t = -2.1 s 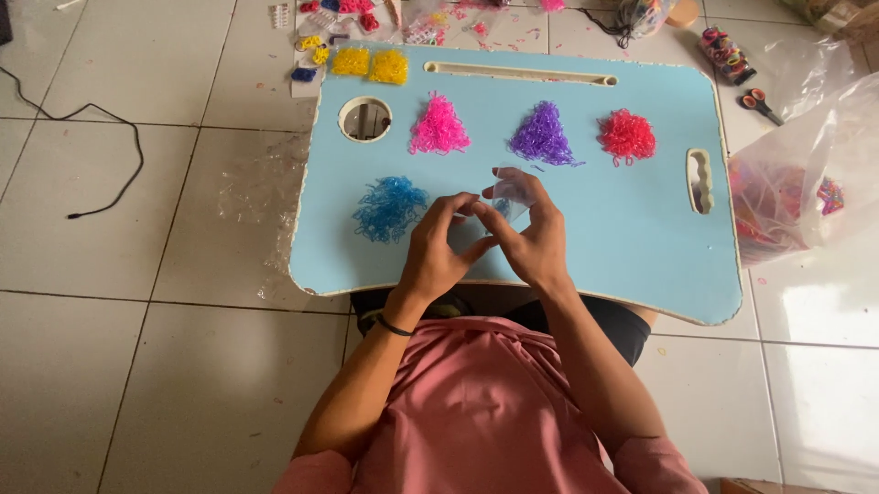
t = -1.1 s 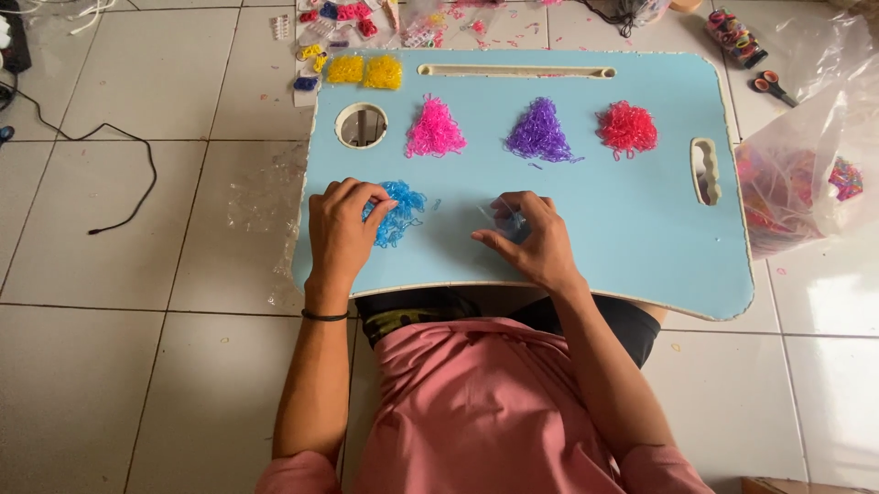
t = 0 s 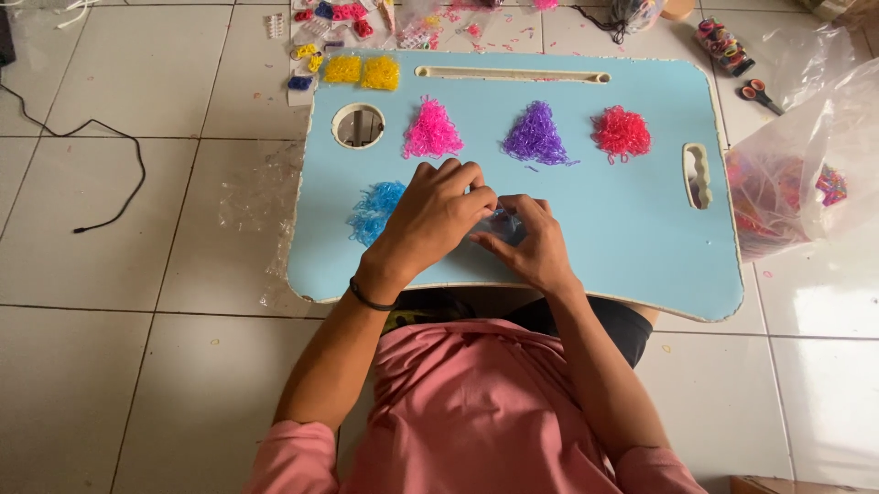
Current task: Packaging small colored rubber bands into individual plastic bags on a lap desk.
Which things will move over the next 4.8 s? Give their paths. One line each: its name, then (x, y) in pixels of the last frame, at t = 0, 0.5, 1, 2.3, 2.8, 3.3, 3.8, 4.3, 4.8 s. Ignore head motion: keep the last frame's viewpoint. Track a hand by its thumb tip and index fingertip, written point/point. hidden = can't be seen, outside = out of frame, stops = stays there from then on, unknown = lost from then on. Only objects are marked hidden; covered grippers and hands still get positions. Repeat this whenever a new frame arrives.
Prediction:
small clear plastic bag: (500, 225) (503, 227) (486, 222) (477, 210) stops
left hand: (488, 205)/(485, 206) (499, 211)/(491, 210) (476, 222)/(474, 219) (469, 236)/(468, 226) (468, 233)/(466, 228) (466, 232)/(465, 230) (462, 231)/(462, 236) (465, 235)/(466, 222) (466, 236)/(462, 232)
right hand: (474, 237)/(493, 209) (472, 237)/(494, 211) (475, 248)/(498, 203) (488, 232)/(487, 228) stops

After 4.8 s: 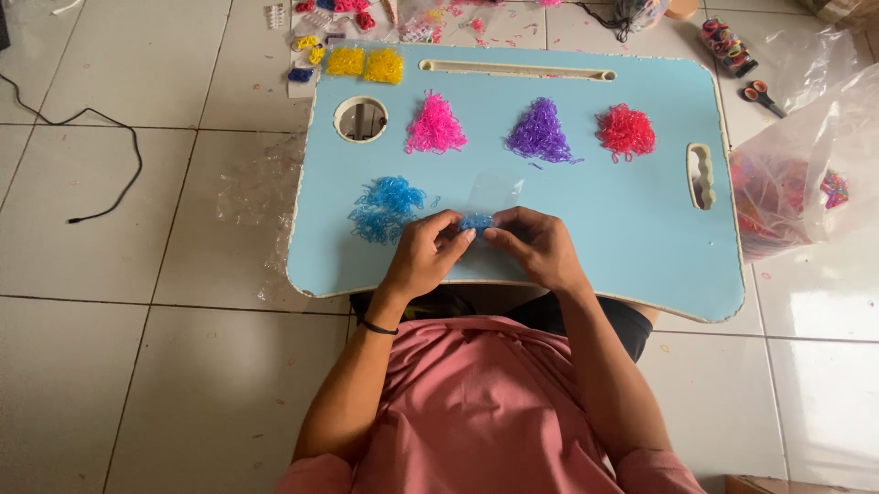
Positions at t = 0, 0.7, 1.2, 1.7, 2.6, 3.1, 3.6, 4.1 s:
small clear plastic bag: (486, 207) (483, 209) (482, 203) (504, 227) (507, 229) (500, 237) (506, 241) (509, 243)
left hand: (469, 233)/(465, 229) (464, 227)/(465, 227) (468, 223)/(461, 218) (506, 251)/(493, 225) (411, 198)/(411, 197) (503, 216)/(496, 217) (503, 229)/(488, 234) (503, 234)/(493, 240)
right hand: (488, 236)/(490, 230) (484, 241)/(491, 229) (488, 226)/(505, 190) (496, 225)/(522, 174) (480, 241)/(496, 190) (472, 251)/(495, 222) (475, 250)/(493, 214) (483, 244)/(495, 209)

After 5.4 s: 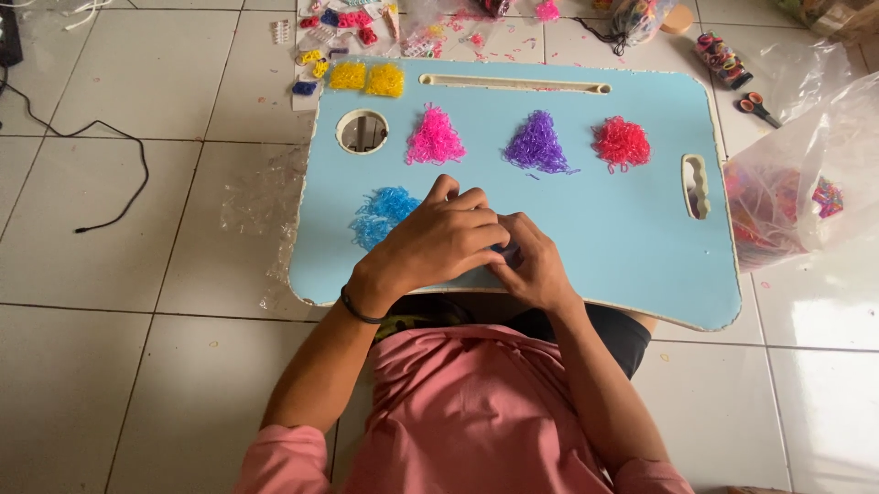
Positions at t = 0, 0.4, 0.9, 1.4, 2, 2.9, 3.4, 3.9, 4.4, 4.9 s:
left hand: (506, 258)/(489, 246) (485, 224)/(486, 206) (373, 233)/(363, 223) (375, 215)/(372, 211) (398, 208)/(396, 205) (492, 218)/(479, 224) (490, 229)/(477, 241) (491, 232)/(481, 236) (504, 257)/(484, 255) (492, 267)/(481, 264)
right hand: (480, 256)/(491, 227) (482, 251)/(495, 239) (482, 250)/(499, 249) (481, 249)/(495, 242) (480, 251)/(492, 235) (473, 259)/(491, 227) (474, 258)/(490, 222) (473, 259)/(491, 228) (475, 262)/(491, 218) (480, 258)/(492, 218)

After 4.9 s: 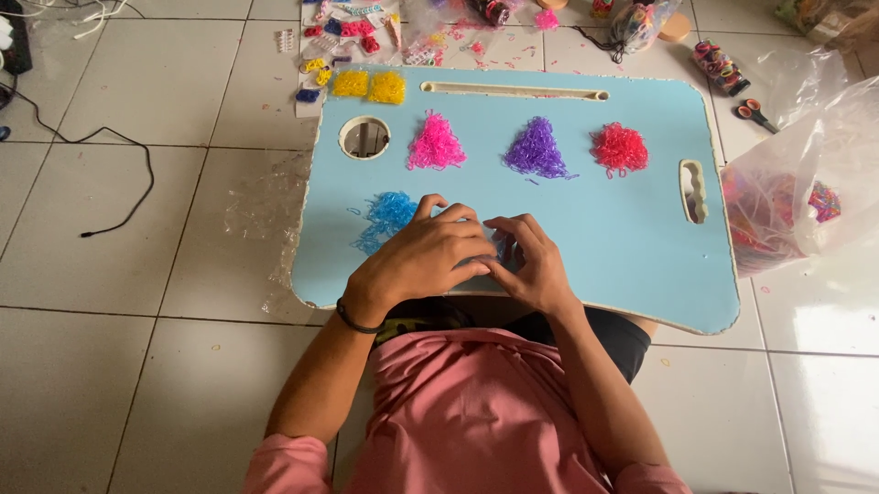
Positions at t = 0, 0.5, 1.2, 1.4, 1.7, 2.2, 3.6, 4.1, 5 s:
small clear plastic bag: (501, 248) (500, 248) (473, 234) (477, 230) (481, 232) (501, 189) (518, 134) (518, 131) (525, 131)
left hand: (489, 269)/(479, 266) (484, 254)/(477, 260) (454, 230)/(458, 232) (447, 231)/(450, 232) (460, 234)/(463, 231) (498, 212)/(487, 196) (505, 146)/(500, 141) (512, 153)/(507, 156) (511, 157)/(505, 163)
right hand: (477, 260)/(490, 221) (473, 264)/(489, 225) (472, 264)/(491, 212) (483, 250)/(499, 204) (481, 256)/(496, 205) (499, 210)/(505, 195) (523, 153)/(527, 149) (523, 155)/(528, 155) (529, 151)/(532, 147)

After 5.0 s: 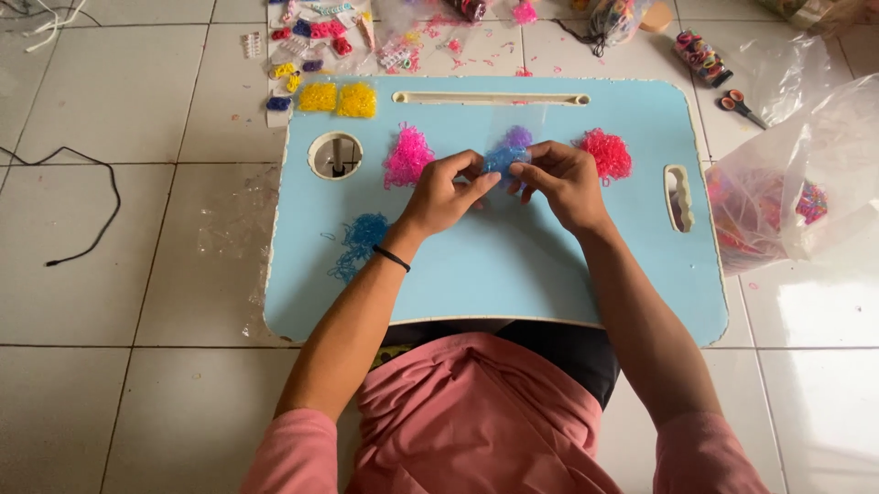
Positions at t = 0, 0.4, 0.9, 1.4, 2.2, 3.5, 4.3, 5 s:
small clear plastic bag: (508, 148) (510, 154) (508, 163) (508, 163) (506, 166) stops
left hand: (494, 177)/(488, 182) (494, 174)/(492, 179) (493, 174)/(494, 171) (493, 174)/(491, 172) (491, 173)/(488, 169) (493, 164)/(489, 160) (494, 176)/(489, 167) (494, 175)/(491, 160)

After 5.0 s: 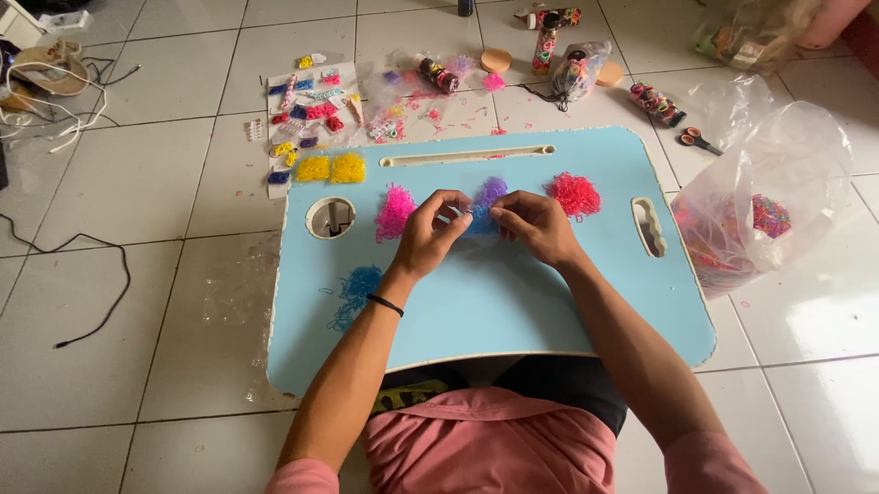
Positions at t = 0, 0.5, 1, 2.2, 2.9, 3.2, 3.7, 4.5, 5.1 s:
small clear plastic bag: (481, 213) (483, 216) (487, 232) (477, 252) (482, 250) (482, 251) (472, 262) (476, 265) (471, 258)
left hand: (472, 218)/(469, 205) (473, 224)/(472, 219) (477, 222)/(479, 217) (357, 293)/(356, 279) (349, 311)/(347, 310) (337, 299)/(340, 301) (423, 251)/(421, 250) (471, 250)/(459, 260) (451, 245)/(460, 233)
right hand: (498, 215)/(492, 215) (496, 221)/(491, 218) (502, 240)/(491, 223) (483, 274)/(466, 250) (486, 266)/(465, 246) (484, 268)/(467, 250) (479, 285)/(464, 252) stops

